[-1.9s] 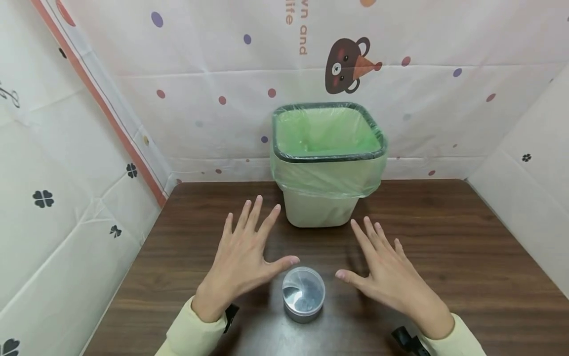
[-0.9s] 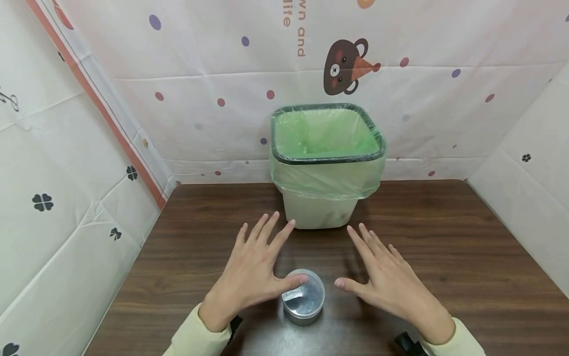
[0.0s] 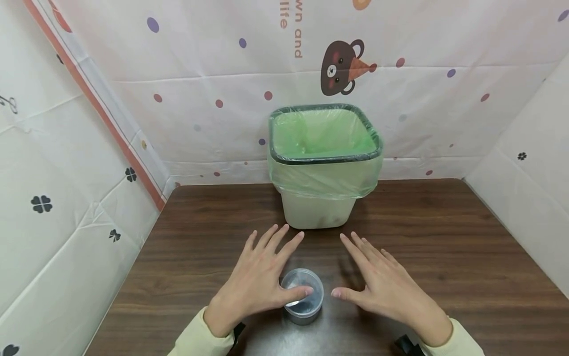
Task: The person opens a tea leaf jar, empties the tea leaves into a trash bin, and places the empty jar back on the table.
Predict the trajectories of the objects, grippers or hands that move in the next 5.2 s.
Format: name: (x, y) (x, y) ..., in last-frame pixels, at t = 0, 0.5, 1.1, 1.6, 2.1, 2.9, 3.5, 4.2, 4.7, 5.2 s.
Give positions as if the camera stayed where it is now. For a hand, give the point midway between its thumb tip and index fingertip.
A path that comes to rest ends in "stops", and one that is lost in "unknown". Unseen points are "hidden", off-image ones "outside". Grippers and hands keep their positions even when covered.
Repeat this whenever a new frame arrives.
clear jar of dark tea leaves: (303, 305) (303, 305) (303, 305) (303, 305) (303, 305) (310, 303) (314, 299) (320, 297) (324, 296) (328, 296)
left hand: (309, 263) (315, 268) (318, 279) (322, 288) (324, 295) (322, 295) (321, 290) (324, 290) (327, 290) (330, 290)
right hand: (340, 263) (338, 270) (334, 280) (333, 285) (331, 287) (329, 290) (322, 296) stops

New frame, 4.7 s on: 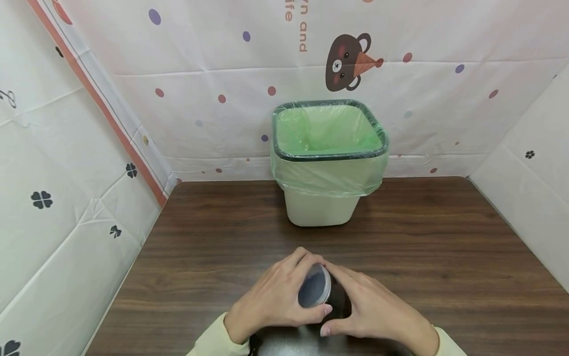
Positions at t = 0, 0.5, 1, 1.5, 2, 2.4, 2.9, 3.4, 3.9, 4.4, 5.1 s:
clear jar of dark tea leaves: (329, 296) (333, 296) (333, 294) (335, 292) (337, 290) (338, 291) (339, 296) (341, 305) (342, 309) (341, 308) (337, 294)
clear round jar lid: (313, 286) (316, 286) (316, 285) (316, 283) (318, 282) (318, 283) (319, 289) (320, 299) (318, 302) (319, 301) (321, 285)
left hand: (330, 290) (334, 289) (335, 287) (335, 283) (337, 278) (338, 278) (339, 284) (341, 303) (345, 306) (343, 304) (341, 280)
right hand: (322, 295) (321, 295) (317, 293) (321, 293) (324, 291) (324, 293) (321, 298) (327, 311) (326, 321) (322, 316) (322, 295)

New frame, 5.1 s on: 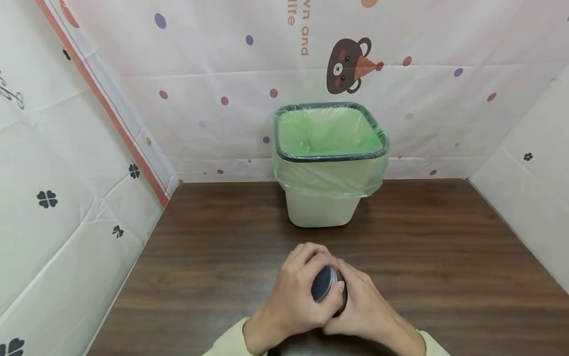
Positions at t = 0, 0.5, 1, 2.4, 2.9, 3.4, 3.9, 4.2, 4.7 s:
clear jar of dark tea leaves: (339, 293) (339, 288) (341, 288) (341, 292) (343, 300) (345, 305) (345, 303) (344, 301) (344, 297)
clear round jar lid: (323, 283) (322, 278) (324, 277) (325, 281) (324, 289) (325, 297) (323, 296) (321, 294) (321, 289)
left hand: (342, 279) (338, 272) (342, 271) (347, 280) (347, 290) (350, 301) (346, 299) (345, 295) (343, 288)
right hand: (324, 294) (323, 288) (326, 286) (328, 290) (329, 302) (327, 311) (325, 311) (324, 306) (326, 300)

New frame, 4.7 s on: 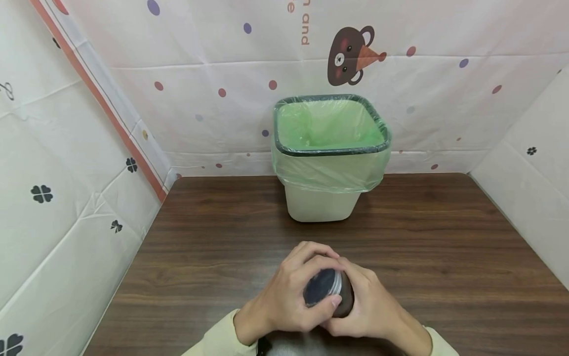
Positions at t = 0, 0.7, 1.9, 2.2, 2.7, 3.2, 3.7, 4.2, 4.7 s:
clear jar of dark tea leaves: (343, 294) (342, 291) (344, 291) (345, 293) (346, 301) (347, 308) (347, 306) (347, 300) (346, 291)
clear round jar lid: (321, 286) (320, 283) (323, 283) (322, 284) (321, 291) (323, 300) (323, 299) (323, 294) (324, 284)
left hand: (343, 285) (342, 282) (343, 281) (341, 284) (341, 297) (348, 306) (347, 302) (346, 294) (345, 281)
right hand: (325, 296) (326, 291) (329, 291) (326, 296) (326, 303) (328, 317) (328, 314) (326, 305) (331, 291)

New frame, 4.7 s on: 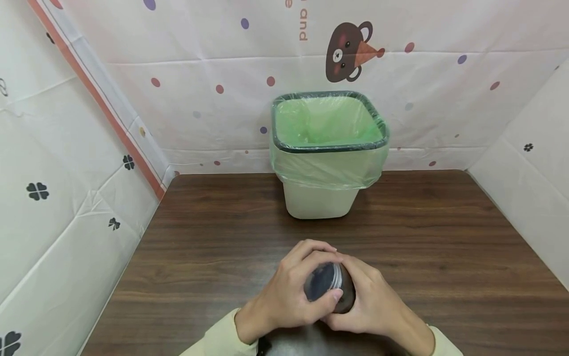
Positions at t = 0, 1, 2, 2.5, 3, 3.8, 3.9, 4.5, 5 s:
clear jar of dark tea leaves: (344, 288) (343, 289) (347, 298) (349, 307) (348, 306) (344, 295) (343, 292) stops
clear round jar lid: (322, 281) (321, 282) (324, 290) (324, 297) (323, 300) (319, 287) (319, 285) stops
left hand: (343, 278) (343, 280) (346, 294) (347, 308) (347, 308) (342, 287) (341, 284) (342, 278) (342, 279)
right hand: (329, 288) (329, 291) (327, 300) (330, 312) (328, 311) (323, 295) (323, 294) (325, 289) (327, 288)

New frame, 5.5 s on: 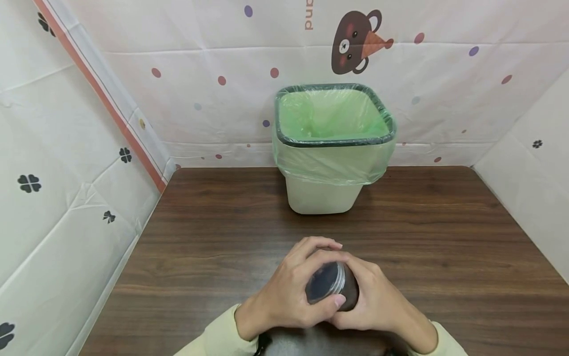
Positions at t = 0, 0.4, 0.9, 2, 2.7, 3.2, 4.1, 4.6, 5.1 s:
clear jar of dark tea leaves: (347, 288) (348, 292) (350, 301) (350, 303) (348, 289) (348, 288) (347, 290) (350, 296) (353, 307)
clear round jar lid: (325, 282) (325, 285) (325, 291) (326, 296) (325, 280) (324, 281) (324, 283) (327, 288) (328, 297)
left hand: (348, 279) (347, 284) (345, 297) (350, 299) (347, 277) (347, 278) (347, 281) (350, 287) (351, 305)
right hand: (330, 289) (328, 293) (330, 306) (329, 309) (327, 290) (329, 290) (331, 291) (332, 296) (333, 311)

